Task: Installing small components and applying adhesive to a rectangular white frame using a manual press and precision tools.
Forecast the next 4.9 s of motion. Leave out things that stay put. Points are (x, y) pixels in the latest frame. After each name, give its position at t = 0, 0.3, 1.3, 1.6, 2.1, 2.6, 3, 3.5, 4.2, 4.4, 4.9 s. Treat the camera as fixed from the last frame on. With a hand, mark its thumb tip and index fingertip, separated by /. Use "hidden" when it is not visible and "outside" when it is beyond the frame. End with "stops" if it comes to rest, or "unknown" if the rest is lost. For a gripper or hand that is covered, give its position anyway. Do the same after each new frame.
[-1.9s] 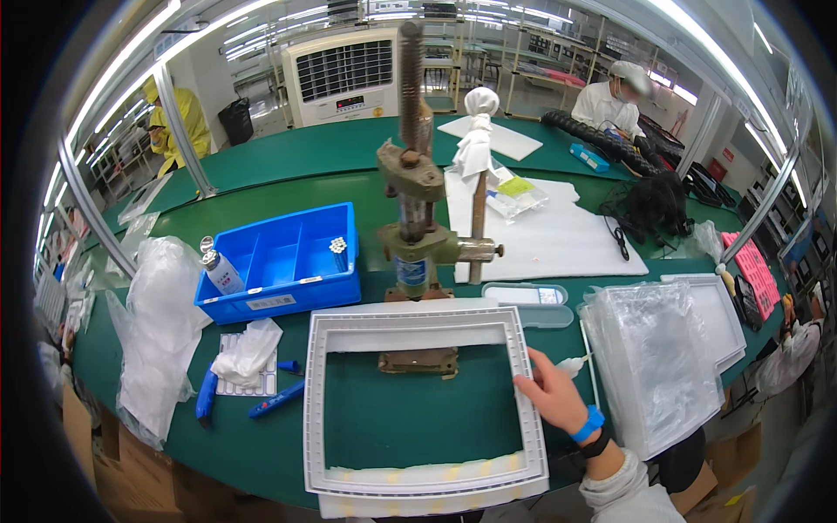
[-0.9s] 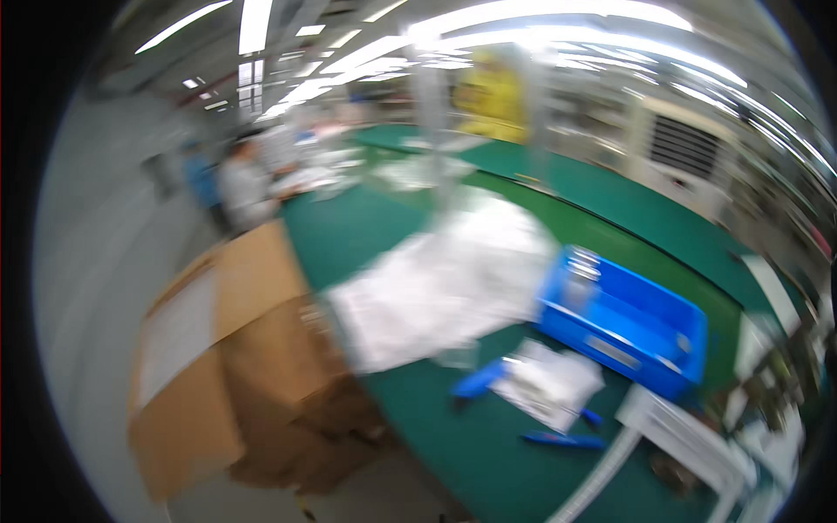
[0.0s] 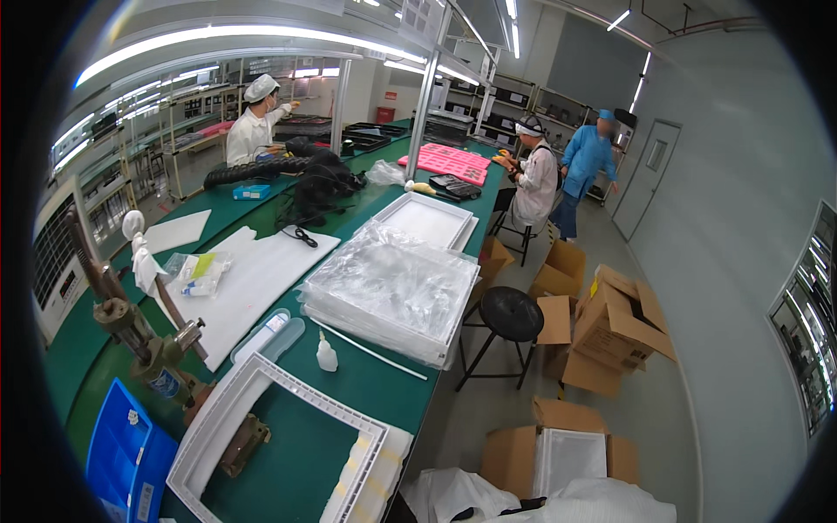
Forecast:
white rectangular plastic frame: (281, 455) (281, 455) (281, 455) (281, 455) (280, 471) (280, 472) (283, 473) (281, 450) (288, 464) stops
left hand: outside/(278, 521) outside outside outside outside/(322, 520) outside outside unknown
right hand: (461, 481)/(470, 486) (522, 501)/(528, 508) (490, 451)/(489, 459) (387, 383)/(371, 382) (325, 402)/(294, 366) (328, 400)/(294, 365) (325, 396)/(292, 363) (327, 372)/(302, 349) (450, 501)/(445, 519) (378, 361)/(377, 356) (382, 353)/(388, 346)

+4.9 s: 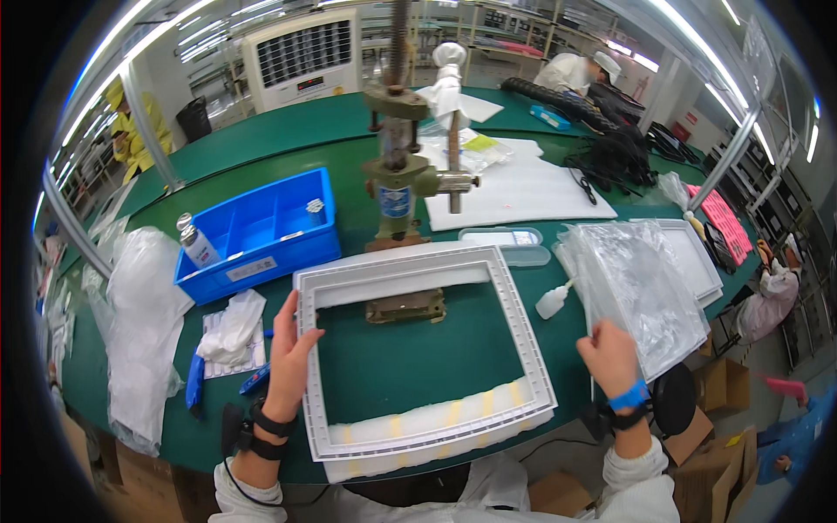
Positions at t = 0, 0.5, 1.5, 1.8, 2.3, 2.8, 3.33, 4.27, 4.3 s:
long thin tube of small metal parts: (588, 333) (424, 421) (451, 477) (399, 415) (444, 338) (404, 331) (437, 332) (473, 339) (474, 340)
blue pen-shaped tester: (255, 380) (255, 380) (255, 380) (270, 367) (252, 341) (375, 328) (339, 341) (321, 362) (309, 354)
left hand: (313, 333)/(297, 290) (350, 366)/(375, 337) (256, 465)/(265, 459) (265, 358)/(272, 357) (246, 323)/(240, 303) (322, 357)/(309, 348) (328, 364)/(338, 340) (326, 377)/(330, 357) (315, 372)/(317, 352)
right hand: (589, 338)/(598, 337) (505, 457)/(497, 447) (455, 494)/outside (474, 430)/(432, 417) (468, 344)/(457, 333) (393, 360)/(391, 311) (467, 338)/(441, 319) (485, 345)/(456, 329) (484, 347)/(455, 330)

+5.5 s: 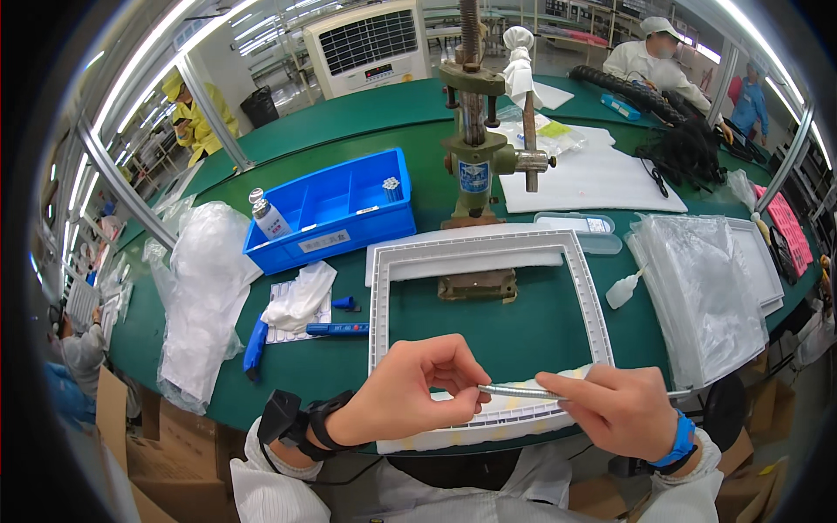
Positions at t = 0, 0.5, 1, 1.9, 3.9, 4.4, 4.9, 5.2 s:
long thin tube of small metal parts: (575, 395) (571, 431) (614, 416) (643, 363) hidden hidden hidden (623, 378)
left hand: (475, 395)/(479, 386) (488, 444)/(494, 436) (449, 365)/(444, 352) (455, 235)/(456, 227) (481, 241)/(480, 241) (479, 247)/(477, 244) (484, 249)/(484, 246) (472, 282)/(482, 268)
right hand: (564, 405)/(546, 380) (553, 438)/(535, 418) (595, 423)/(586, 403) (639, 372)/(635, 356) unknown

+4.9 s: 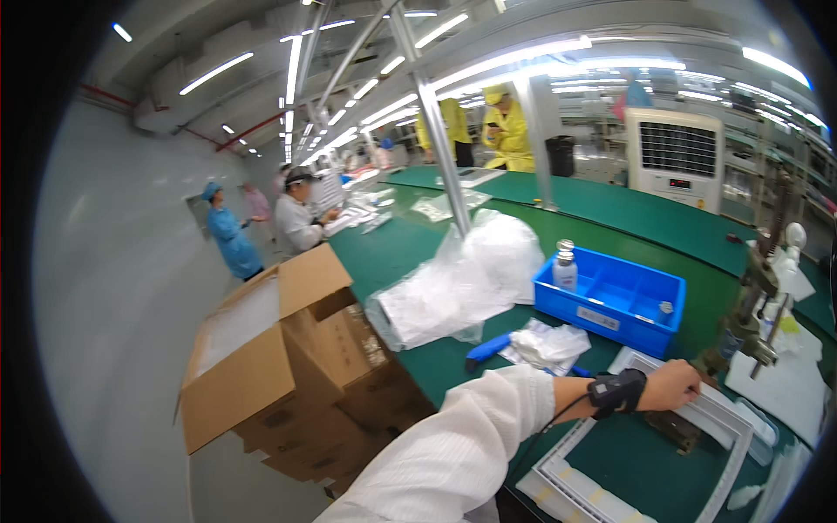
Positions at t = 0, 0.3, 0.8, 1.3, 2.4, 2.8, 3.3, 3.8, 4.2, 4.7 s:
left hand: (688, 395)/(689, 393) (675, 412)/(685, 406) outside outside (574, 387)/(580, 385) (570, 400)/(578, 394) (574, 405)/(581, 399) (581, 400)/(589, 393) (583, 393)/(588, 403) (557, 475)/(580, 467)

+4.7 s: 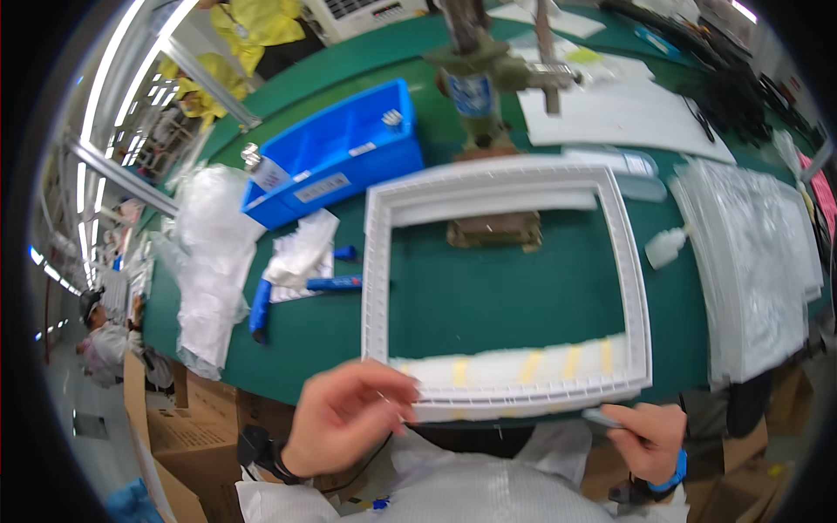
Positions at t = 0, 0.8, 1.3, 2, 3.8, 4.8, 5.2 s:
long thin tube of small metal parts: (617, 422) (586, 469) (575, 471) (659, 392) hidden (593, 463) (591, 464)
left hand: (392, 408)/(410, 380) (483, 472)/(493, 461) (480, 484)/(485, 476) (491, 406)/(499, 398) (532, 375)/(536, 368) (509, 461)/(520, 452) (508, 475)/(516, 468)
right hand: (612, 431)/(609, 407) (553, 477)/(536, 460) (554, 475)/(531, 468) (649, 396)/(653, 376) (677, 362)/(675, 341) (571, 460)/(561, 436) (566, 467)/(554, 452)

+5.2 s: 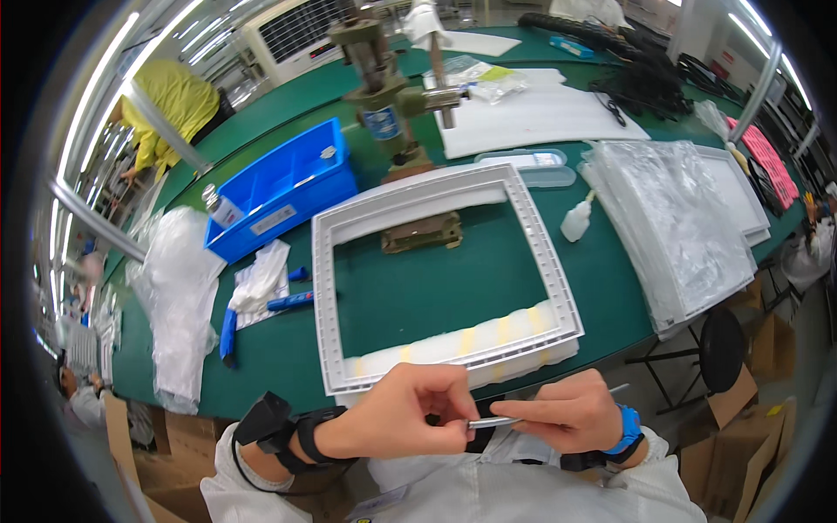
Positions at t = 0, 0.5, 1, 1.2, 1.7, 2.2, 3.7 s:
long thin tube of small metal parts: (539, 413) (621, 326) (625, 297) (626, 295) (630, 295) (629, 292) (624, 296)
left hand: (460, 434)/(465, 425) (498, 281)/(495, 273) (529, 240)/(529, 235) (533, 245)/(538, 237) (528, 248)/(529, 242) (525, 239)/(531, 235) (528, 231)/(528, 227)
right hand: (521, 426)/(499, 407) (602, 337)/(601, 312) (609, 320)/(607, 298) stops

